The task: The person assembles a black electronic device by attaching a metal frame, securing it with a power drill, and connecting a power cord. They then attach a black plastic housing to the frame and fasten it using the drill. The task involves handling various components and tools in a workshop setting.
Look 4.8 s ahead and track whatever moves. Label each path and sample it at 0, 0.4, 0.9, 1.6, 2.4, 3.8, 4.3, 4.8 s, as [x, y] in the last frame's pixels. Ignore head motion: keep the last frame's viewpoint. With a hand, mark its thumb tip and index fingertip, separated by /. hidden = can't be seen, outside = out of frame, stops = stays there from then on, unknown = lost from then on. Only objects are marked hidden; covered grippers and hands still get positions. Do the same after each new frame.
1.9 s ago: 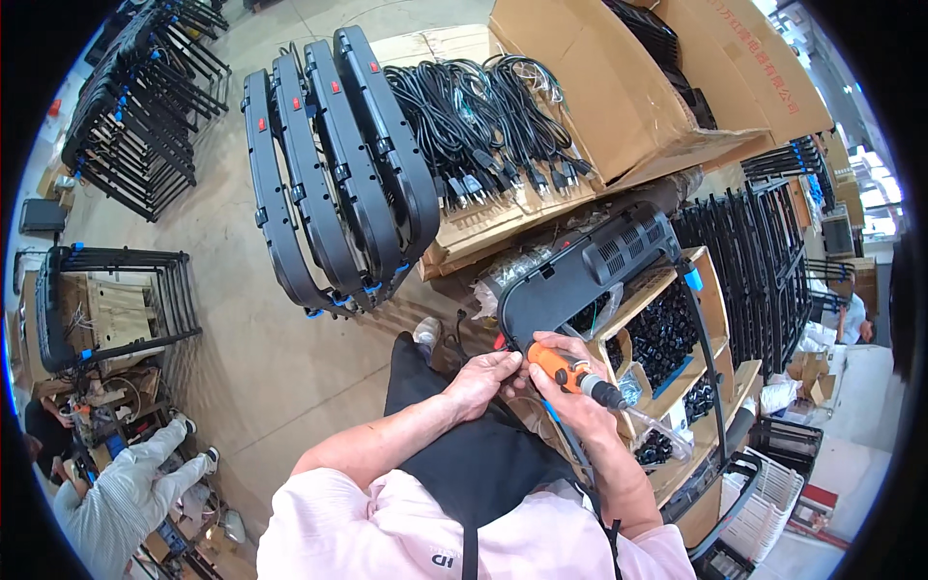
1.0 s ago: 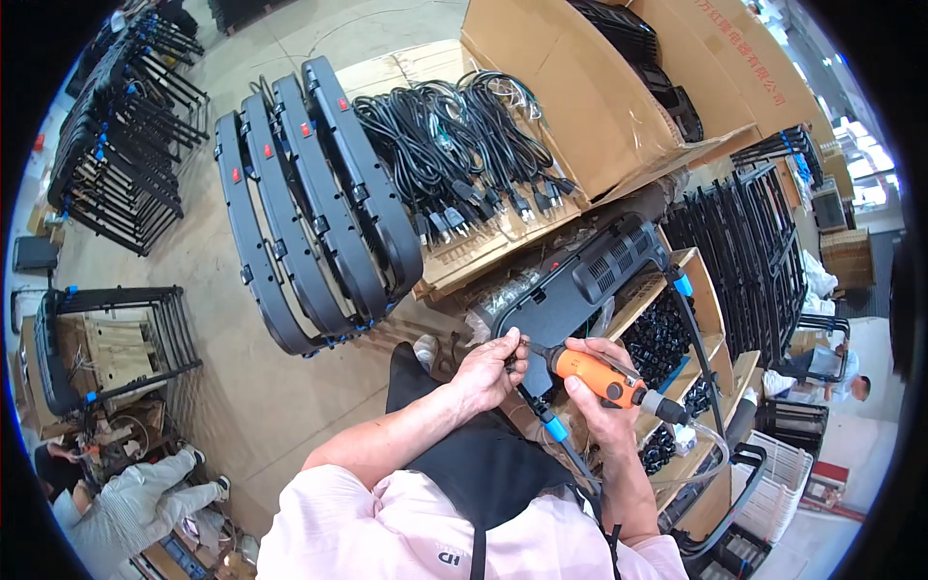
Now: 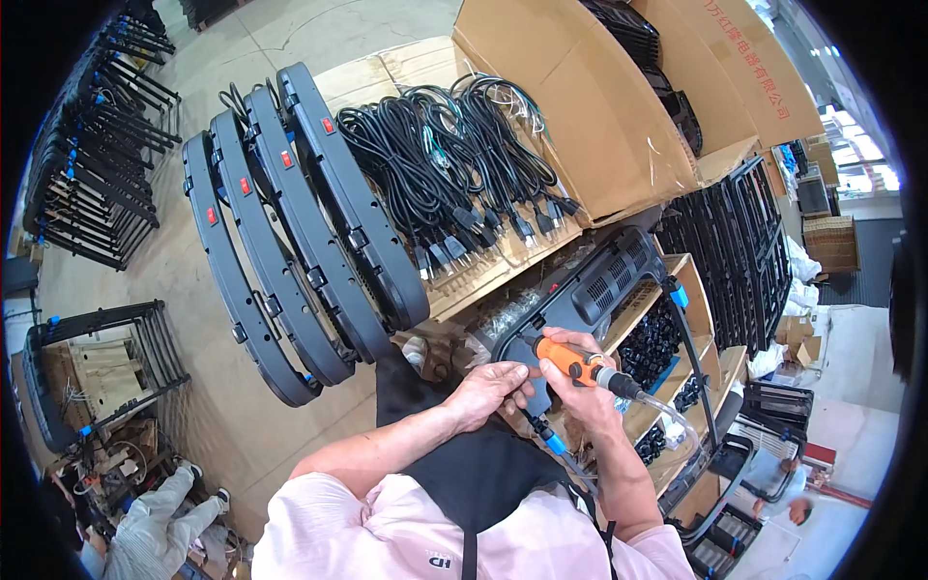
orange pneumatic screwdriver: [576, 362] [611, 374] [677, 374] [704, 342] [719, 289] [734, 290] [731, 319] [727, 333]
handful of small black screws: hidden hidden hidden [617, 320] [630, 334] hidden hidden hidden
left hand: [524, 369]/[534, 380] [522, 357]/[532, 364] [567, 335]/[570, 338] [623, 295]/[628, 304] [637, 315]/[642, 321] [664, 264]/[660, 255] [650, 268]/[648, 259] [648, 269]/[647, 260]
right hand: [543, 363]/[555, 339] [581, 376]/[605, 339] [656, 371]/[675, 343] [689, 338]/[701, 317] [707, 283]/[714, 270] [723, 284]/[726, 269] [724, 313]/[728, 298] [719, 326]/[726, 311]

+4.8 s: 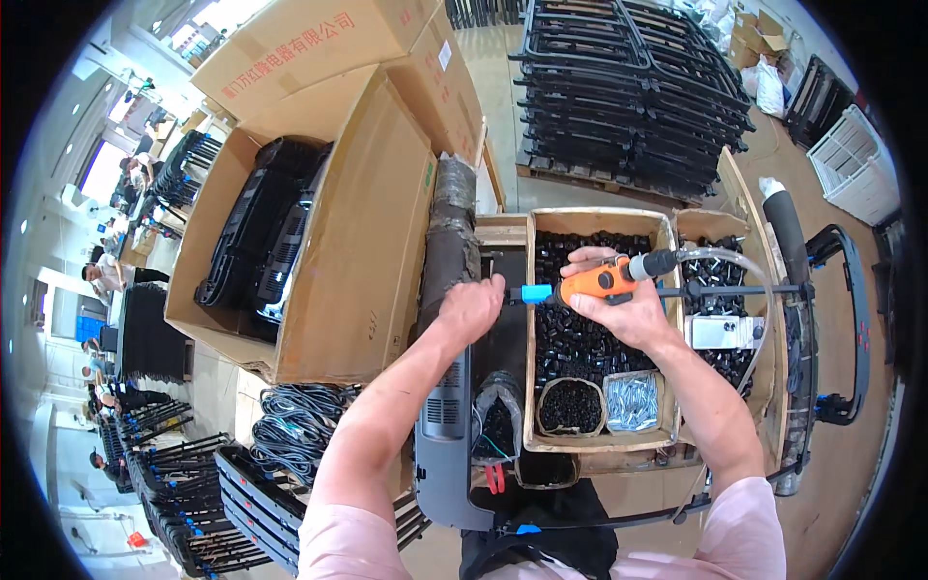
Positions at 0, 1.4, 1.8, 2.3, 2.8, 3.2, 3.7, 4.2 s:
orange pneumatic screwdriver: [602, 281] [603, 285] [609, 285] [623, 291] [623, 294] [630, 297] [632, 297] [649, 299]
left hand: [500, 298]/[488, 293] [510, 296]/[505, 291] [513, 301]/[509, 285] [500, 294]/[496, 292] [488, 296]/[486, 288] [491, 292]/[486, 287] [491, 297]/[487, 291] [479, 278]/[478, 290]
right hand: [573, 300]/[574, 260] [581, 304]/[582, 261] [588, 303]/[588, 261] [599, 309]/[601, 267] [598, 311]/[600, 271] [606, 315]/[609, 275] [607, 315]/[610, 276] [625, 313]/[628, 273]

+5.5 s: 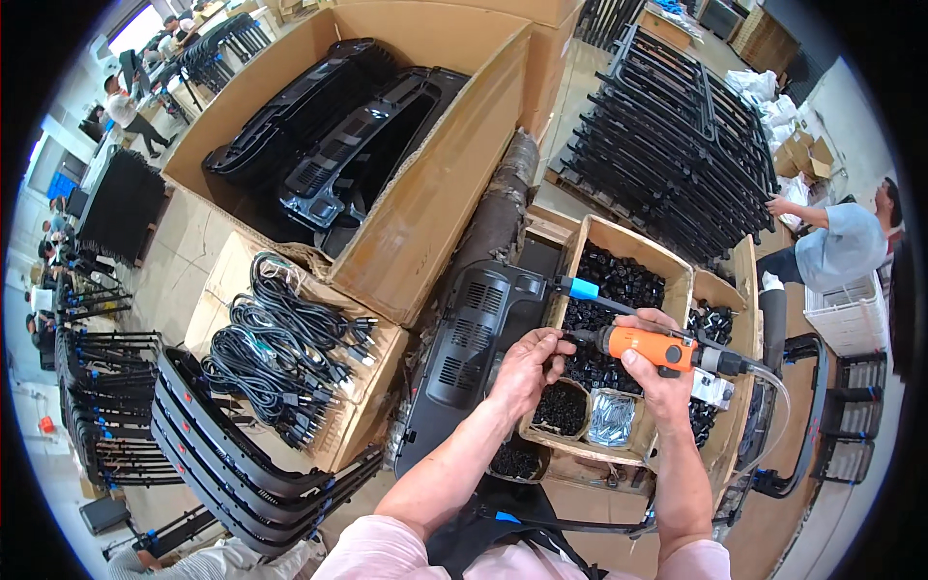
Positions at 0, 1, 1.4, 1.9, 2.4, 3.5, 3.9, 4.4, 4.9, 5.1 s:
orange pneumatic screwdriver: [651, 347] [648, 317] [643, 266] [594, 234] [571, 242] [602, 253] [583, 248] [571, 243] [538, 229] [533, 235]
handful of small black screws: [548, 364] [562, 346] [553, 347] [547, 342] [549, 358] [536, 314] [529, 311] [540, 309] hidden hidden
left hand: [554, 333]/[562, 336] [552, 311]/[564, 316] [548, 317]/[559, 315] [540, 317]/[555, 317] [543, 334]/[556, 334] [523, 285]/[533, 285] [515, 283]/[527, 280] [520, 284]/[539, 280] [547, 333]/[557, 331] [539, 335]/[546, 331]
right hand: [626, 355]/[642, 313] [623, 328]/[632, 292] [622, 277]/[625, 242] [575, 254]/[570, 225] [558, 265]/[551, 245] [577, 274]/[573, 232] [558, 273]/[556, 229] [546, 266]/[548, 224] [519, 253]/[519, 220] [517, 259]/[514, 239]

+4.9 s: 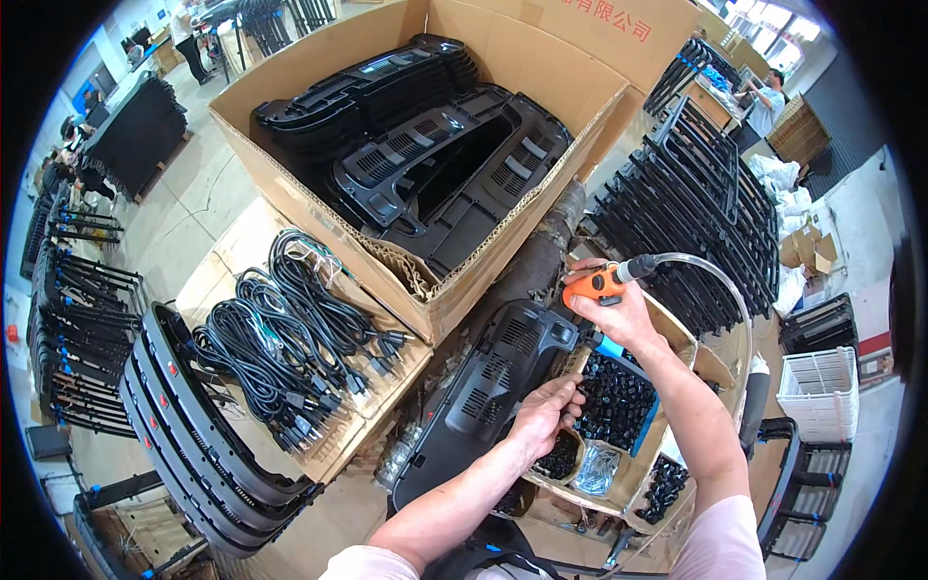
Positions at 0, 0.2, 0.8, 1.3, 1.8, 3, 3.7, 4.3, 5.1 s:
orange pneumatic screwdriver: [596, 284] [588, 288] [607, 310] [595, 337] [564, 304] [645, 436] [668, 560] [643, 563] [632, 430]
handful of small black screws: hidden hidden hidden [517, 371] [527, 388] hidden hidden hidden hidden
small black plastic caps: hidden hidden hidden hidden hidden hidden hidden [585, 360] [520, 522]
left hand: [570, 381]/[579, 381] [562, 381]/[568, 379] [520, 350]/[536, 357] [505, 339]/[520, 341] [518, 364]/[533, 365] [489, 472]/[503, 478] [553, 482]/[542, 484] [586, 377]/[585, 361] [527, 507]/[532, 504]
right hand: [575, 303]/[578, 271] [569, 308]/[568, 287] [577, 325]/[586, 285] [562, 359]/[569, 310] [530, 324]/[542, 281] [614, 445]/[637, 405] [662, 561]/[681, 540] [636, 562]/[653, 544] [586, 469]/[581, 464]

